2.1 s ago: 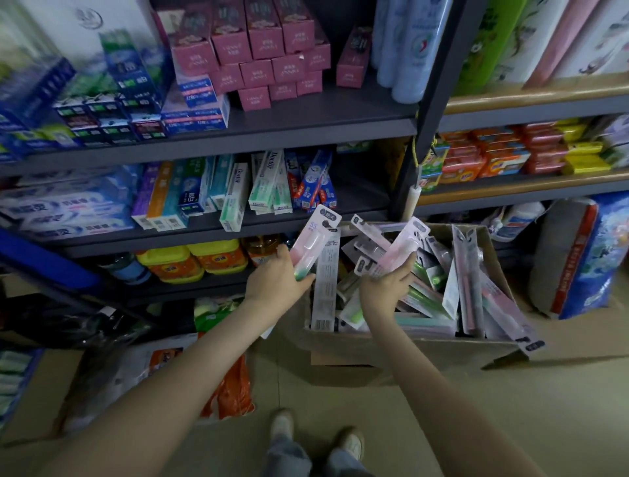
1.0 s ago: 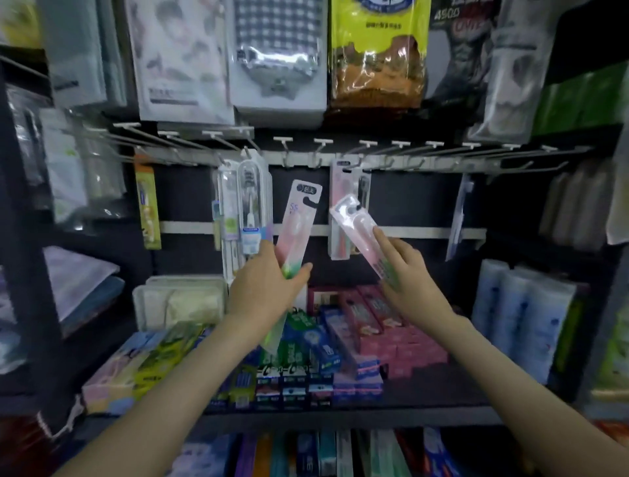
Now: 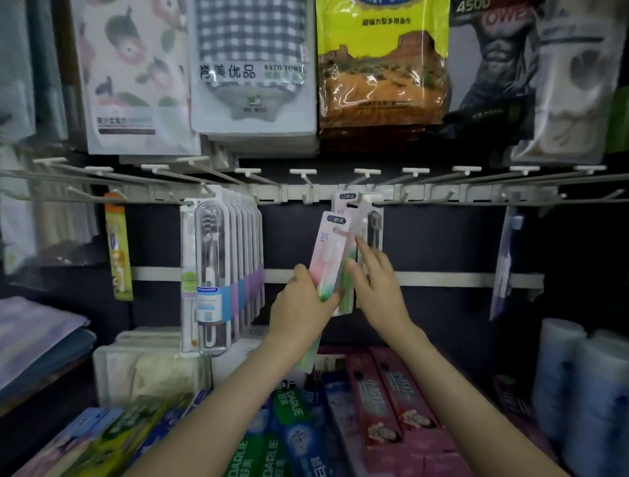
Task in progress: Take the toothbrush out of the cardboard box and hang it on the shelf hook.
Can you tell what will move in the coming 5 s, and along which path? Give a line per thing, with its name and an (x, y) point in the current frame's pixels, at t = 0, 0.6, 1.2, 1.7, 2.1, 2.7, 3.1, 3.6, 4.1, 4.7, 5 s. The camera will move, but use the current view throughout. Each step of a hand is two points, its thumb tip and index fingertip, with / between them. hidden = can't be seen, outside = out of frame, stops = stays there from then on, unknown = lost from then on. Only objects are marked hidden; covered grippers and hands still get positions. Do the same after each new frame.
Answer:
pink carded green toothbrush pack: (323, 285) (361, 284) (348, 255) (337, 261) (359, 272) stops
left hand: (343, 284)/(312, 284) (324, 291)/(300, 247) (246, 262)/(232, 211) (256, 304)/(248, 253) outside outside outside outside outside outside outside
right hand: (350, 258)/(356, 232) (337, 261)/(346, 225) (333, 232)/(368, 208) (334, 276)/(375, 247) outside outside outside outside outside outside outside

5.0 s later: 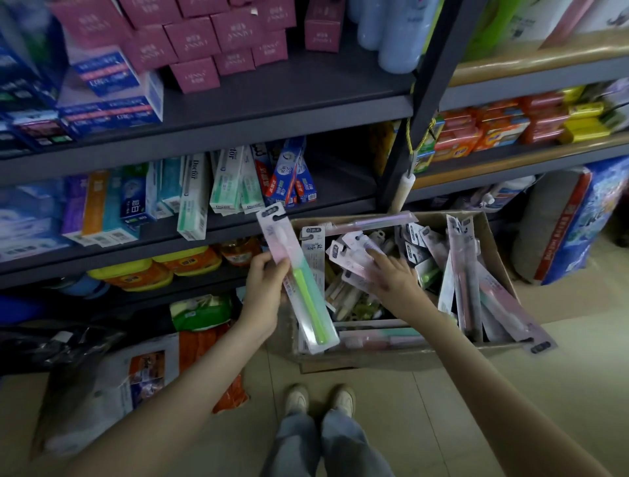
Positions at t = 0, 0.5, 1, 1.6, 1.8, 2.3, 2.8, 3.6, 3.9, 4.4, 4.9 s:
pink carded green toothbrush pack: (298, 278) (282, 239) outside hidden hidden outside outside outside outside outside outside
pink carded toothbrush pack: (371, 269) (349, 200) outside outside outside hidden hidden hidden hidden hidden hidden
left hand: (287, 260)/(283, 256) (273, 221)/(269, 212) outside unknown
right hand: (367, 280)/(369, 245) (325, 225)/(345, 170) outside unknown

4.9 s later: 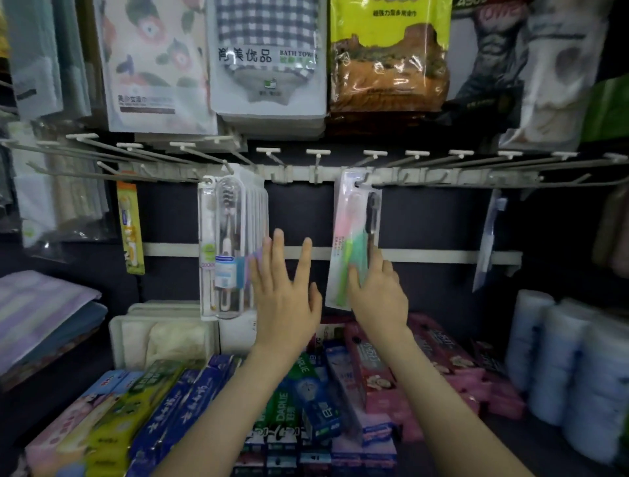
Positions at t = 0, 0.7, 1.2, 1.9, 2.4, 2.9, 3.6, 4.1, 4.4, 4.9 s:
pink toothbrush in pink-teal pack: hidden hidden hidden outside outside outside (316, 291) (294, 260) (295, 265) (285, 270)
pink toothbrush in pink-teal pack: hidden hidden hidden outside outside outside (406, 263) (362, 239) (342, 234) (349, 236)
left hand: (310, 283)/(303, 241) outside outside outside outside outside (308, 279)/(312, 268) (290, 250)/(293, 238) (291, 256)/(293, 247) (282, 262)/(285, 249)
right hand: (353, 264)/(377, 245) outside outside outside outside outside (398, 285)/(410, 248) (350, 245)/(373, 240) (332, 238)/(358, 232) (335, 256)/(365, 212)

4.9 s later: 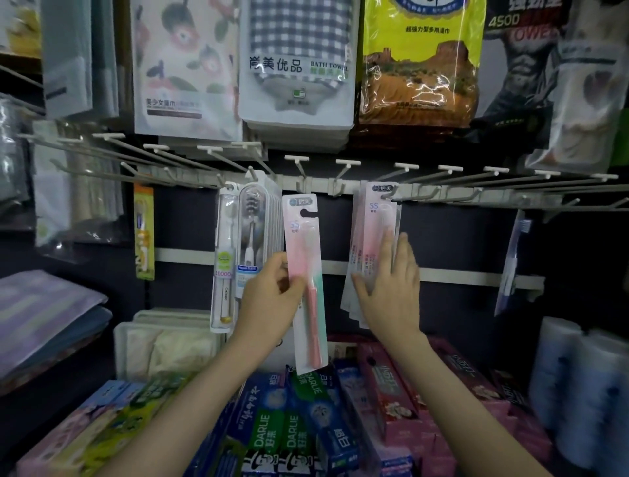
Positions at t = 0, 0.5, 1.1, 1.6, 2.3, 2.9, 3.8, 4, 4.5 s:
pink toothbrush in pink-teal pack: (306, 283) (290, 281) (268, 287) (318, 293) (390, 252) (378, 251) (388, 256) (386, 256) (378, 254)
pink toothbrush in pink-teal pack: (378, 251) (376, 252) (380, 253) (362, 265) (362, 265) hidden hidden hidden hidden
left hand: (303, 274)/(307, 261) (288, 270)/(291, 259) (266, 280)/(270, 269) (315, 287)/(318, 273) (353, 260)/(347, 223) (365, 258)/(362, 234) (367, 265)/(365, 255) (364, 271)/(367, 264) (357, 261)/(358, 245)
right hand: (355, 271)/(390, 226) (371, 258)/(363, 218) (346, 302)/(363, 268) (355, 275)/(354, 246) (390, 278)/(399, 232) (367, 260)/(392, 233) (371, 280)/(405, 238) (368, 284)/(403, 239) (356, 276)/(402, 237)

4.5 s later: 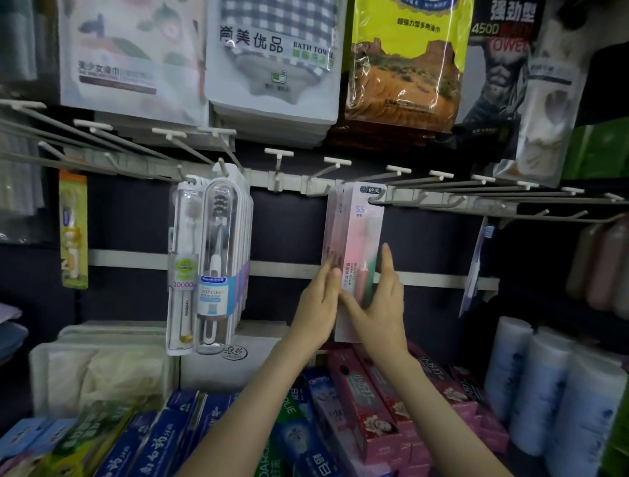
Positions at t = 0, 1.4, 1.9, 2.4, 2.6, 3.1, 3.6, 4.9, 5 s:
left hand: (337, 268)/(335, 250) (353, 235)/(351, 196) (364, 269)/(338, 233) (350, 283)/(339, 260) (343, 285)/(335, 266) (381, 333)/(348, 289) outside outside outside
right hand: (336, 285)/(385, 243) (351, 263)/(379, 220) (359, 295)/(383, 257) (358, 304)/(361, 275) (352, 307)/(358, 275) (410, 357)/(422, 317) outside outside outside

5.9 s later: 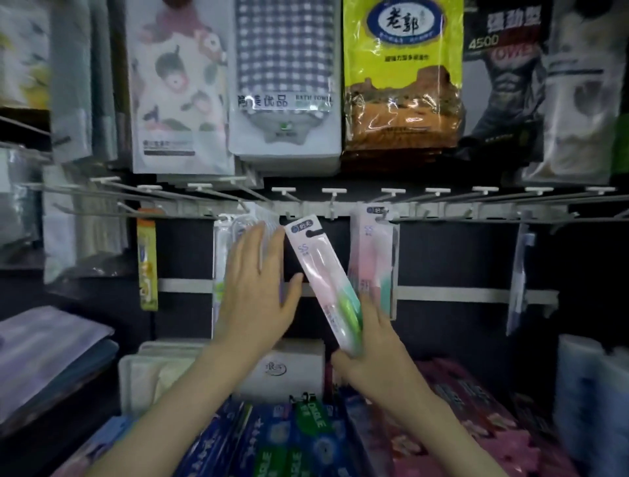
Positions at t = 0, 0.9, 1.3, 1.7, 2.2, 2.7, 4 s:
pink toothbrush in pink-teal pack: (375, 270) (375, 270) (375, 270) (375, 270) (407, 265) (370, 286) (382, 278)
small green toothbrush pack: (329, 285) (313, 284) (323, 261) stops
left hand: (297, 268)/(276, 229) (271, 261)/(264, 221) (272, 260)/(267, 221) (276, 276)/(278, 236) (345, 297)/(340, 280) (339, 283)/(357, 283) (378, 313)/(349, 277)
right hand: (333, 349)/(353, 278) (304, 327)/(331, 278) (307, 303)/(334, 264) unknown

